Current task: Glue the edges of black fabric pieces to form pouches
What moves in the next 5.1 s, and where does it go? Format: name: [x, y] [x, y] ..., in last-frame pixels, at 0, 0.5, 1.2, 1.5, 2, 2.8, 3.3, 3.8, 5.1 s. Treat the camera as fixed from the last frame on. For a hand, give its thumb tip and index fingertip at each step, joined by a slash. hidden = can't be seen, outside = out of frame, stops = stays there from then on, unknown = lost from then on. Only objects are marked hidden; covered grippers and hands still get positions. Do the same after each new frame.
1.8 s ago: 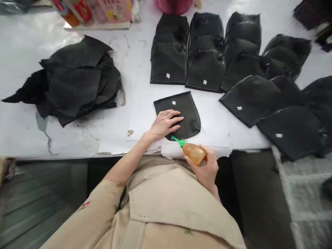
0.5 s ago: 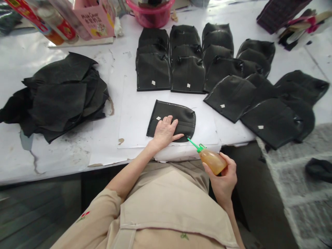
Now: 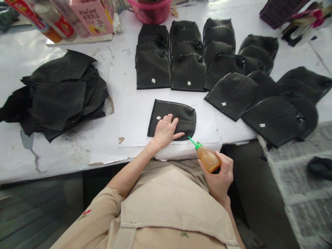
glue squeeze bottle with green nozzle: [209, 159] [210, 159] [199, 158] [192, 157] [185, 154] [173, 150] [231, 153] [239, 165] [277, 194]
black fabric pouch piece: [173, 120] [173, 121] [173, 121] [173, 120] [174, 121] [175, 122] [172, 125] [179, 127] [252, 108]
left hand: [182, 133]/[177, 120] [182, 133]/[177, 120] [182, 132]/[177, 122] [182, 130]/[176, 121] [152, 124]/[150, 122] [152, 124]/[150, 126] [154, 123]/[150, 126] [172, 130]/[173, 115] [260, 121]/[266, 110]
right hand: [200, 160]/[215, 151] [201, 159]/[217, 152] [191, 160]/[205, 152] [185, 160]/[198, 150] [178, 157]/[190, 146] [167, 153]/[176, 141] [252, 157]/[223, 141] [258, 169]/[233, 155] [305, 210]/[269, 180]

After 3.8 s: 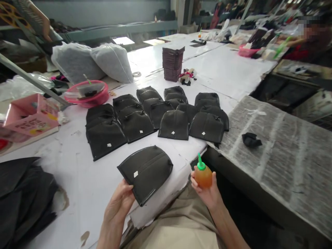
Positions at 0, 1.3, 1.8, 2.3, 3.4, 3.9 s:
glue squeeze bottle with green nozzle: [203, 176] [239, 180] [260, 178] [294, 173] [161, 169] [159, 169]
black fabric pouch piece: [147, 172] [190, 127] [190, 133] stops
black fabric pouch piece: hidden hidden hidden hidden outside [117, 197]
left hand: [135, 183]/[133, 168] [193, 135]/[191, 128] [193, 147]/[189, 141] [198, 161]/[195, 158] outside/[8, 235] [140, 196]/[137, 191]
right hand: [213, 171]/[197, 169] [255, 181]/[231, 171] unknown

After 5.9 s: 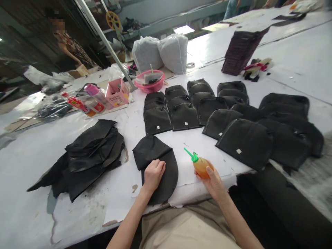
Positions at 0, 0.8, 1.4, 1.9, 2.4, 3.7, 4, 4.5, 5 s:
glue squeeze bottle with green nozzle: [202, 167] [205, 168] [216, 168] [212, 167] [208, 166] [197, 148] [194, 147] stops
black fabric pouch piece: [157, 171] [160, 173] [168, 180] [172, 167] stops
left hand: [164, 164]/[165, 165] [158, 152]/[158, 155] [167, 151]/[165, 152] [175, 153]/[174, 148] [182, 168]/[176, 151] [193, 181]/[180, 156] [194, 184]/[180, 156] stops
right hand: [206, 165]/[200, 161] [208, 166]/[201, 161] [229, 166]/[212, 161] unknown

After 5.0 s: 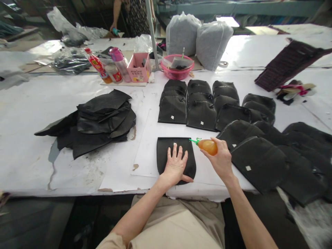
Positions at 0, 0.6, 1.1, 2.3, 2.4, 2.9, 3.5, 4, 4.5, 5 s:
glue squeeze bottle with green nozzle: [208, 147] [212, 157] [215, 166] [219, 183] [220, 184] [221, 192] [220, 193] [221, 197] [223, 196] [222, 192]
right hand: [202, 147]/[210, 138] [205, 157]/[214, 147] [208, 166]/[217, 155] [213, 183]/[222, 172] [213, 184]/[223, 173] [215, 192]/[225, 180] [214, 194]/[224, 182] [215, 200]/[224, 186] [216, 200]/[225, 184] [215, 195]/[225, 182]

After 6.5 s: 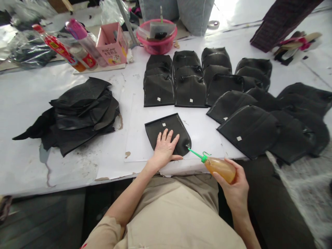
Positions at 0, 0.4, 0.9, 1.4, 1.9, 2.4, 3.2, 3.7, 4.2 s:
glue squeeze bottle with green nozzle: [220, 169] [213, 169] [212, 170] [211, 172] [209, 172] [207, 172] [202, 174] [195, 176] [191, 173]
left hand: [182, 158]/[178, 135] [182, 157]/[178, 135] [184, 156]/[179, 135] [176, 159]/[175, 140] [178, 156]/[175, 138] [176, 157]/[175, 139] [168, 158]/[174, 144] [166, 155]/[174, 144] [166, 154]/[174, 144]
right hand: [214, 170]/[226, 160] [206, 170]/[220, 161] [204, 170]/[218, 161] [202, 172]/[216, 162] [201, 173]/[214, 163] [199, 173]/[213, 162] [195, 177]/[207, 165] [189, 180]/[200, 167] [185, 177]/[196, 164]

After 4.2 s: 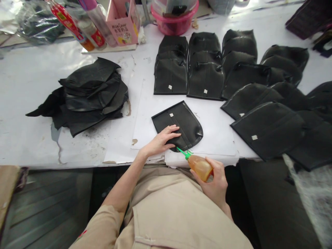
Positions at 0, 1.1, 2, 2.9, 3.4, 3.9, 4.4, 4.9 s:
glue squeeze bottle with green nozzle: [200, 167] [224, 170] [218, 165] [213, 170] [204, 169] [191, 164] [179, 158] [280, 164]
black fabric pouch piece: [178, 127] [181, 127] [182, 127] [181, 128] [182, 128] [182, 128] [182, 127] [184, 130]
left hand: [174, 145]/[184, 136] [190, 144]/[189, 129] [191, 145]/[189, 129] [188, 140]/[189, 129] [184, 134]/[187, 129] [161, 133]/[160, 129] [160, 132]/[158, 134] [164, 128]/[160, 128]
right hand: [193, 170]/[206, 158] [215, 171]/[234, 164] [208, 164]/[228, 159] [203, 170]/[221, 163] [195, 170]/[212, 161] [184, 166]/[196, 155] [174, 161]/[183, 148] [305, 177]/[257, 147]

